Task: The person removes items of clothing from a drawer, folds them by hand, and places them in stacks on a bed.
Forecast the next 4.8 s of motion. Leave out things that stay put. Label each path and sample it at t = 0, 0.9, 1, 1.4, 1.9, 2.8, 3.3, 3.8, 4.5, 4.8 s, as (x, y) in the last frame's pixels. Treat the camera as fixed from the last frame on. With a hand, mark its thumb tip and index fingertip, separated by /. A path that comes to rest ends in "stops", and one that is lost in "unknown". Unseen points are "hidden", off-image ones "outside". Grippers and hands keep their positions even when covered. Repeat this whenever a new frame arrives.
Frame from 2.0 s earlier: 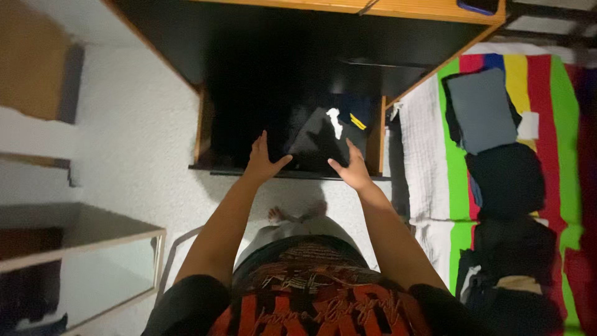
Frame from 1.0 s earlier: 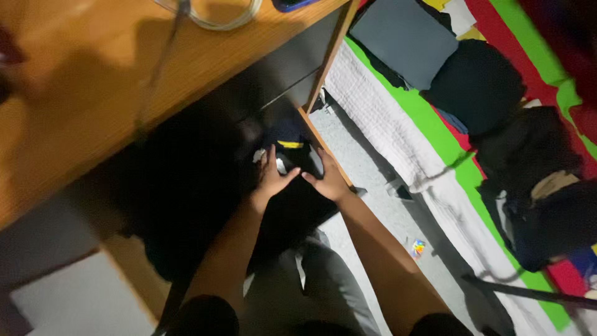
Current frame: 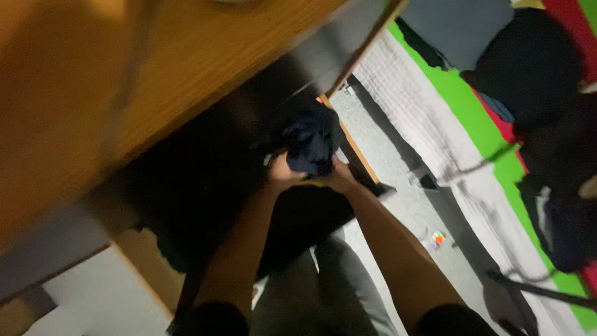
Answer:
navy shorts with yellow stripes: (310, 145) (284, 311) (278, 317) outside outside outside outside outside outside outside
left hand: (309, 175)/(304, 148) (262, 258)/(286, 239) (256, 257)/(283, 238) (238, 275)/(286, 257) (380, 321)/(405, 311) outside outside outside outside outside
right hand: (313, 177)/(320, 160) (334, 299)/(348, 249) (358, 307)/(343, 258) (349, 318)/(350, 261) outside outside outside outside outside outside

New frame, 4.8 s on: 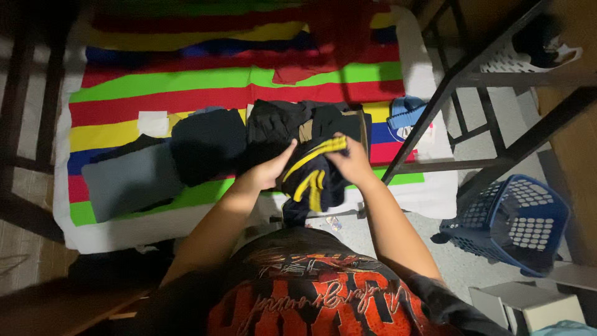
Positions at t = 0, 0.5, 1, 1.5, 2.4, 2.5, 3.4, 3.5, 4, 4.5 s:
navy shorts with yellow stripes: (312, 175) (328, 168) (313, 170) (318, 166) (294, 180) (293, 182) (323, 154) (320, 157) (301, 143) (304, 180)
left hand: (294, 144)/(311, 163) (328, 198)/(307, 155) (270, 157)/(277, 144) (255, 138)/(257, 120) (254, 146)/(247, 143) (256, 150)/(252, 135) (306, 169)/(300, 145) (298, 158)/(293, 137) (280, 156)/(279, 150) (287, 178)/(285, 159)
right hand: (328, 154)/(329, 141) (338, 139)/(327, 144) (357, 147)/(373, 135) (381, 141)/(379, 135) (358, 175)/(340, 159) (359, 168)/(343, 162) (350, 146)/(340, 133) (347, 143)/(347, 133) (327, 148)/(318, 147) (320, 193)/(329, 156)

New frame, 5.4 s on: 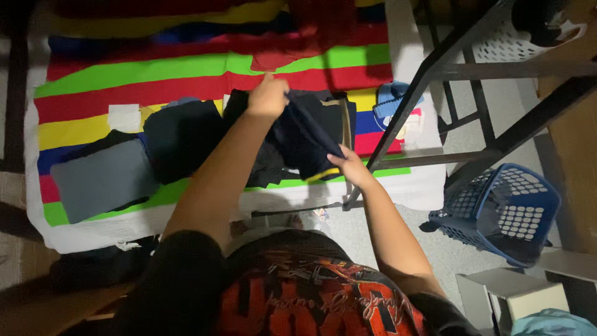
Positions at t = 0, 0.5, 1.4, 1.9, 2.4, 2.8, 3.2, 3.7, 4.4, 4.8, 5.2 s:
navy shorts with yellow stripes: (305, 137) (346, 141) stops
black shorts with orange drawstring: (266, 165) (266, 165) (267, 137) (262, 138) (260, 157) (277, 187) (284, 198) (308, 203) (304, 213) (298, 203) (303, 200)
left hand: (283, 101)/(283, 93) (299, 117)/(300, 101) (267, 160)/(261, 152) (234, 146)/(260, 152) (244, 150)/(264, 143) (261, 158)/(273, 164) (284, 166)/(276, 157) (296, 178)/(298, 169) (312, 192)/(314, 171) (241, 179)/(243, 167) (237, 184)/(241, 173)
right hand: (328, 157)/(325, 150) (339, 156)/(345, 159) (280, 138)/(287, 113) (279, 147)/(274, 134) (294, 161)/(295, 153) (295, 174)/(299, 173) (304, 167)/(299, 160) (315, 170)/(313, 165) (325, 192)/(343, 156) (356, 165)/(353, 153) (367, 174)/(355, 167)

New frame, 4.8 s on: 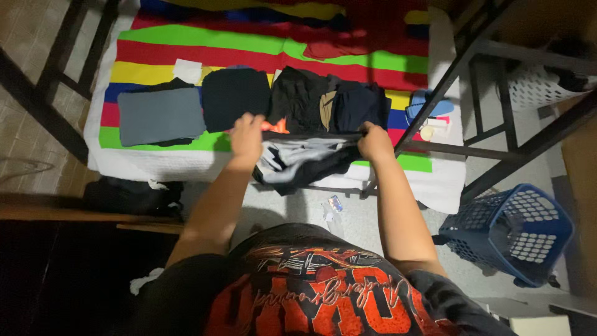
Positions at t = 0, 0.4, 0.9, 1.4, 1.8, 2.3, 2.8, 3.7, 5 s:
black shorts with orange drawstring: (305, 161) (311, 166) (310, 155) (309, 162) (300, 151) (325, 150) (300, 148) (306, 179) (365, 80)
left hand: (257, 133)/(261, 121) (253, 144)/(258, 137) (245, 121)/(247, 113) (258, 114)/(256, 110) (315, 125)/(314, 97) (292, 149)/(291, 126) (272, 132)/(286, 135) (273, 157)/(273, 145) (289, 144)/(280, 142)
right hand: (365, 140)/(364, 129) (375, 155)/(365, 147) (375, 148)/(370, 144) (386, 143)/(371, 138) (322, 129)/(323, 117) (346, 128)/(345, 116) (323, 151)/(320, 144) (328, 180)/(334, 174) (336, 137)/(340, 135)

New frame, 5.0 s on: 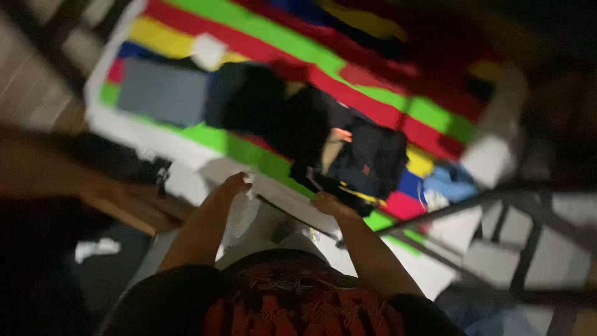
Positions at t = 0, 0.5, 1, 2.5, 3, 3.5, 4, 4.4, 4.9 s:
crumpled white tissue: (96, 248) (96, 248) (96, 248) outside outside stops
folded dark grey garment: (101, 271) (101, 271) (101, 271) (162, 276) (111, 295) (100, 278) (173, 242) (202, 218) (250, 145)
left hand: (256, 183)/(249, 173) (193, 251)/(165, 256) (167, 282)/(142, 293) (149, 296)/(152, 292) outside outside outside/(38, 322) (87, 296)/(103, 274) (109, 211)/(113, 199)
right hand: (306, 198)/(314, 195) (225, 212)/(220, 189) (182, 250)/(181, 224) outside outside (60, 278)/(60, 260) (123, 313)/(131, 290) (178, 283)/(175, 265) (227, 181)/(218, 175)

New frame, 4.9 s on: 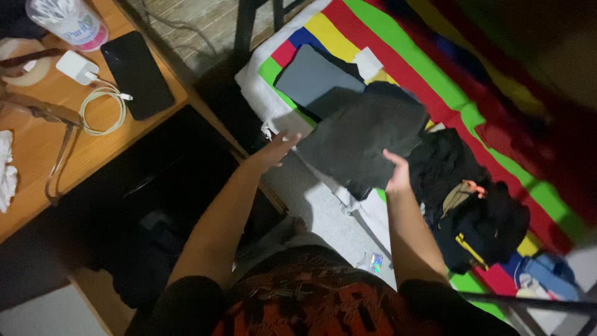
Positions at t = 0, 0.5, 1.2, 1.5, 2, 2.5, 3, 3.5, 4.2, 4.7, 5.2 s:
folded dark grey garment: (364, 140) (345, 86) stops
navy shorts with white stripe: hidden hidden (280, 204) (280, 204) (280, 204) (281, 222) (272, 228) (300, 213) (352, 303) (361, 330) (368, 325)
left hand: (300, 136)/(284, 131) (334, 114)/(311, 102) (234, 210)/(219, 214) (210, 239)/(200, 243) (201, 245)/(190, 246) (228, 244)/(222, 245) (206, 244)/(196, 238) (248, 269)/(255, 240) outside outside outside
right hand: (387, 152)/(376, 146) (345, 116)/(361, 110) (270, 185)/(272, 168) (249, 211)/(251, 195) (227, 223)/(229, 207) (235, 221)/(243, 209) (231, 221)/(242, 214) (255, 264)/(256, 233) outside outside outside

